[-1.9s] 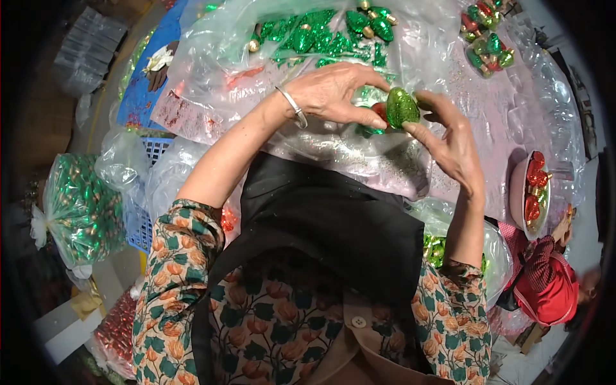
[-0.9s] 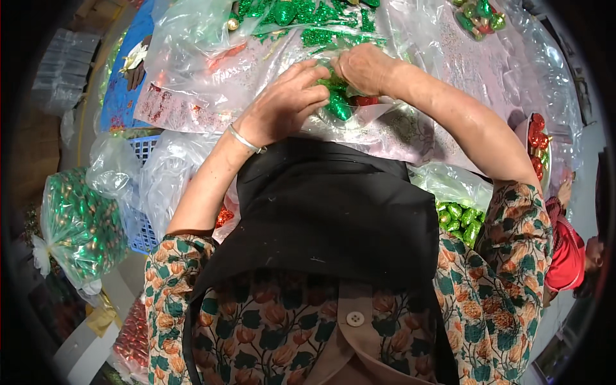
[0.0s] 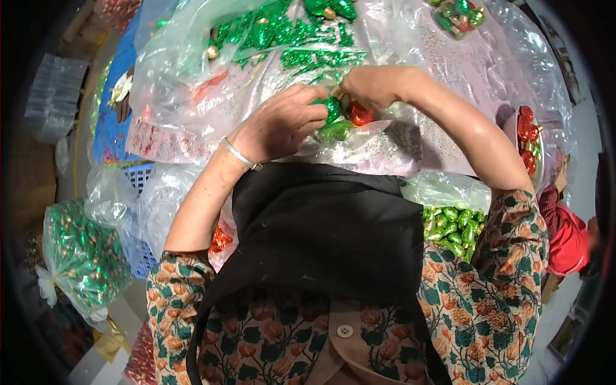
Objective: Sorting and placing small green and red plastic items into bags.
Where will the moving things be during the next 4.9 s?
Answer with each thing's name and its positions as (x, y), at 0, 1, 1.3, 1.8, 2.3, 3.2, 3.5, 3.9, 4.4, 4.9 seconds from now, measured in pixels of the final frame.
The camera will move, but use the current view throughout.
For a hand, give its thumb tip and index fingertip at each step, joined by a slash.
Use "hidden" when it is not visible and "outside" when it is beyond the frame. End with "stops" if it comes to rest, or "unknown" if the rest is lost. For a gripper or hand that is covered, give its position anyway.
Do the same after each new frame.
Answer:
clear round plastic tub: (341, 114) (349, 109) (345, 108) (344, 115) (342, 110) (313, 109) stops
lime green glitter bulb: (336, 132) (336, 132) (336, 132) (342, 131) (338, 125) (309, 126) stops
dark green glitter bulb: (328, 110) (338, 94) (323, 88) (326, 93) (330, 98) (300, 99) stops
red glitter bulb: (359, 113) (367, 116) (366, 117) (365, 123) (365, 118) (328, 106) stops
lime green glitter bulb: hidden hidden hidden hidden hidden hidden hidden hidden (452, 221) (415, 185)
left hand: (316, 124)/(316, 122) (327, 113)/(327, 114) (325, 119)/(328, 118) (327, 125)/(328, 115) (330, 121)/(323, 114) (258, 129)/(260, 118) (177, 104)/(183, 86) (199, 219)/(193, 213) (247, 242)/(246, 240) (220, 232)/(226, 233)
right hand: (363, 99)/(353, 97) (365, 106)/(363, 104) (341, 99)/(336, 89) (332, 107)/(320, 98) (339, 108)/(334, 93) (478, 223)/(475, 228) (426, 213)/(427, 210) (413, 228)/(416, 219) (458, 212)/(453, 209) (410, 174)/(407, 179)

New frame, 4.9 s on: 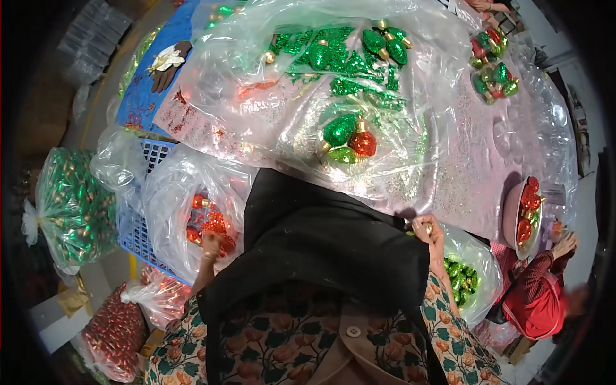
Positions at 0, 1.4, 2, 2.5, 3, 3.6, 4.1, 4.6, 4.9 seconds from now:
clear round plastic tub: (348, 141) (323, 151) (313, 141) (309, 145) (307, 141) (313, 135) (319, 138) stops
lime green glitter bulb: (420, 230) (388, 139) (374, 108) (361, 82) hidden hidden (331, 120) stops
dark green glitter bulb: hidden (359, 84) (319, 131) (306, 155) (326, 144) (314, 143) (319, 144) (326, 147) (326, 147)
red glitter bulb: (212, 236) hidden (292, 140) (285, 134) (277, 126) hidden hidden (300, 132) (300, 132)
left hand: (216, 234)/(222, 236) (332, 135)/(337, 134) (296, 118)/(314, 108) (315, 143)/(314, 117) (330, 183)/(322, 159) (304, 137)/(314, 123) (302, 161)/(327, 117) (195, 125)/(188, 114) (204, 217)/(200, 217)
right hand: (418, 219)/(414, 223) (375, 95)/(359, 73) (339, 132)/(328, 101) (334, 37)/(335, 43) (292, 124)/(287, 114) (325, 125)/(328, 127) (470, 267)/(471, 268) (435, 240)/(438, 242) (473, 244)/(475, 240)

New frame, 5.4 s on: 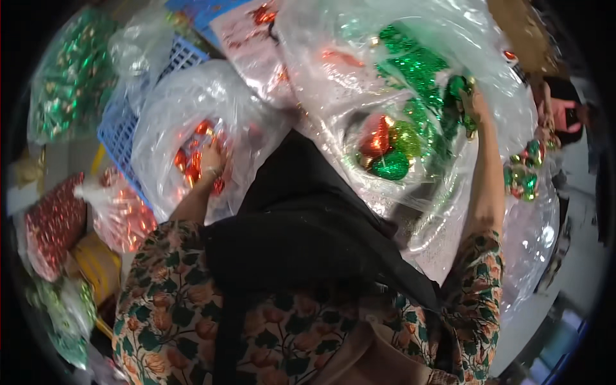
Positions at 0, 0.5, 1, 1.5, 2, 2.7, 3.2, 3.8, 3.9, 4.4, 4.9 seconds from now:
clear round plastic tub: (385, 148) (385, 148) (385, 148) (388, 137) (376, 162) (375, 166) (378, 174) (383, 170) (389, 173) (394, 153) (435, 204)
lime green glitter bulb: (468, 117) (427, 173) (450, 196) (428, 206) (440, 208) (437, 212) (458, 181) (412, 181) (413, 187) (417, 156) (453, 213)
dark green glitter bulb: (458, 91) (436, 150) (485, 161) (435, 159) (420, 156) (395, 159) (387, 174) (383, 161) (385, 166) (414, 182) (442, 198)
red glitter bulb: hidden hidden (300, 71) (413, 136) (400, 143) (406, 135) (417, 158) (420, 151) (420, 150) (424, 135) (470, 204)
left hand: (221, 149)/(216, 142) (235, 147)/(232, 144) (303, 92)/(298, 46) (406, 137)/(432, 141) (391, 150)/(413, 134) (391, 141)/(407, 133) (393, 175)/(421, 158) (381, 170)/(409, 154) (382, 170)/(415, 153) (382, 165)/(420, 140) (429, 202)/(465, 190)
right hand: (460, 89)/(464, 86) (425, 153)/(442, 153) (494, 180)/(477, 155) (428, 180)/(446, 150) (422, 176)/(427, 149) (389, 186)/(407, 166) (457, 132)/(446, 136) (410, 179)/(415, 163) (413, 183)/(420, 167) (401, 158)/(423, 138) (430, 238)/(441, 226)

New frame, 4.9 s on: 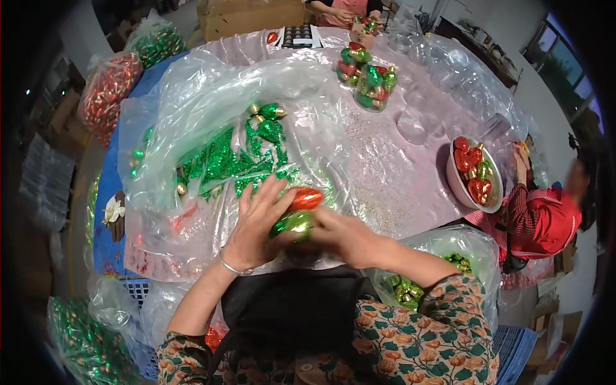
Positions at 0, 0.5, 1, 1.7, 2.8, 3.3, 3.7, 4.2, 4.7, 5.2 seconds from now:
clear round plastic tub: (298, 226) (371, 109) (378, 78) stops
lime green glitter bulb: (299, 222) (372, 101) (393, 62) hidden hidden hidden hidden hidden hidden hidden
dark green glitter bulb: (282, 225) (365, 91) (381, 56) hidden hidden hidden hidden hidden hidden hidden
red glitter bulb: (304, 198) (386, 92) (391, 55) hidden hidden hidden hidden hidden hidden hidden
clear round plastic tub: (416, 125) hidden hidden (291, 216) (299, 204) stops
red glitter bulb: hidden hidden hidden hidden (179, 319) (152, 197) (155, 214) (161, 236) (186, 257) (186, 257)
lime green glitter bulb: hidden hidden hidden hidden hidden hidden hidden (312, 154) (299, 203) (299, 203)
dark green glitter bulb: hidden hidden (183, 179) (183, 179) (183, 179) (193, 174) (200, 171) (181, 202) (179, 208) (177, 216)
left hand: (285, 235)/(290, 197) (244, 230)/(243, 225) (226, 233)/(225, 230) (196, 304)/(195, 302) (178, 308)/(178, 306) (179, 190)/(180, 185) (194, 177)/(198, 175) (184, 211)/(185, 206) (189, 219)/(191, 214) (178, 217)/(173, 205)
right hand: (320, 249)/(312, 235) (376, 110)/(378, 104) (392, 82)/(405, 81) (309, 224)/(303, 213) (467, 244)/(472, 246) (410, 280)/(406, 274) (438, 301)/(434, 296) (304, 176)/(315, 143) (314, 215)/(319, 206) (238, 250)/(230, 237)

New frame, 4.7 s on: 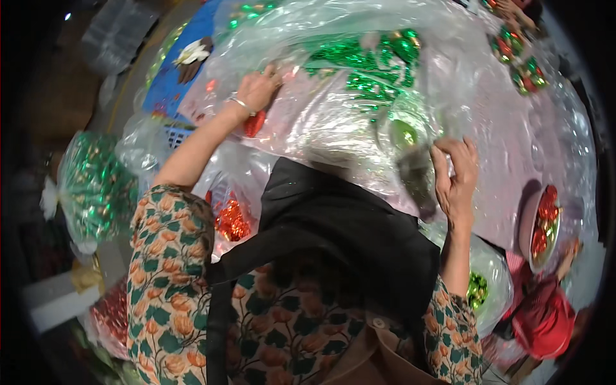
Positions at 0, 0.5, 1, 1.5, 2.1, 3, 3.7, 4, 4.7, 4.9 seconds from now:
clear round plastic tub: (404, 133) (404, 133) (404, 133) (413, 140) (376, 163) (364, 158) (369, 156) (382, 154) stops
red glitter bulb: (254, 122) (254, 122) (270, 121) (420, 123) (382, 178) (365, 175) (377, 170) (383, 168) stops
lime green glitter bulb: (404, 134) (404, 134) (404, 134) (404, 134) (404, 134) (369, 138) (379, 139) hidden hidden hidden
dark green glitter bulb: (270, 72) (265, 78) (409, 75) (385, 118) (360, 158) (355, 149) (365, 139) (373, 144) (369, 136) (374, 138)
left hand: (273, 89)/(276, 85) (265, 79)/(266, 65) (281, 133)/(270, 108) (412, 127)/(416, 104) (333, 175)/(341, 171) (339, 177)/(349, 175) (350, 171)/(355, 170) (356, 165)/(358, 162) (356, 156)/(360, 155) (358, 156)/(362, 154)
right hand: (428, 151)/(435, 145) (331, 140)/(329, 121) (390, 77)/(411, 52) (431, 160)/(433, 148) (407, 158)/(394, 151) (366, 180)/(371, 165) (382, 159)/(379, 151) (393, 154)/(385, 138) (394, 157)/(392, 153) (394, 155)/(392, 152)

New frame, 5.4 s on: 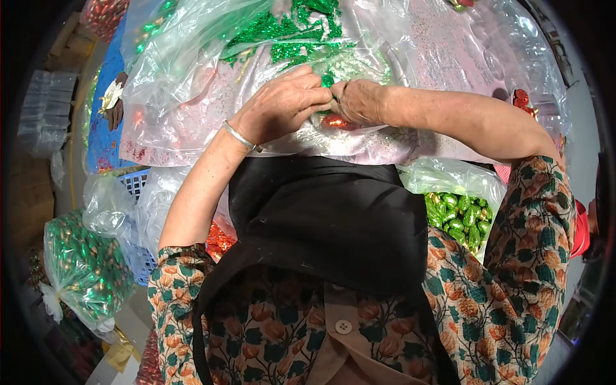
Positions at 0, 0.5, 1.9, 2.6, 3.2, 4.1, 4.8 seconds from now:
clear round plastic tub: (341, 106) (354, 100) (319, 95) (319, 95) (319, 95) (319, 95) (285, 87)
lime green glitter bulb: hidden (370, 106) (330, 85) (330, 85) (330, 85) (330, 85) hidden
dark green glitter bulb: (327, 84) hidden (304, 93) (304, 93) (304, 93) (304, 93) hidden
red glitter bulb: hidden hidden hidden hidden hidden (315, 51) (295, 62)
dark green glitter bulb: hidden hidden hidden outside (386, 41) (367, 59) (361, 13)
lime green glitter bulb: hidden hidden hidden hidden hidden (390, 76) (378, 47)
left hand: (322, 107)/(322, 103) (327, 106)/(323, 102) (141, 181)/(142, 180) (230, 226)/(220, 223) (203, 231)/(197, 231) (324, 62)/(304, 26) (281, 57)/(283, 54)
right hand: (345, 108)/(342, 101) (357, 101)/(347, 95) (442, 203)/(449, 203) (327, 0)/outside (391, 34)/(385, 27) (362, 60)/(371, 46) (353, 22)/(361, 12)

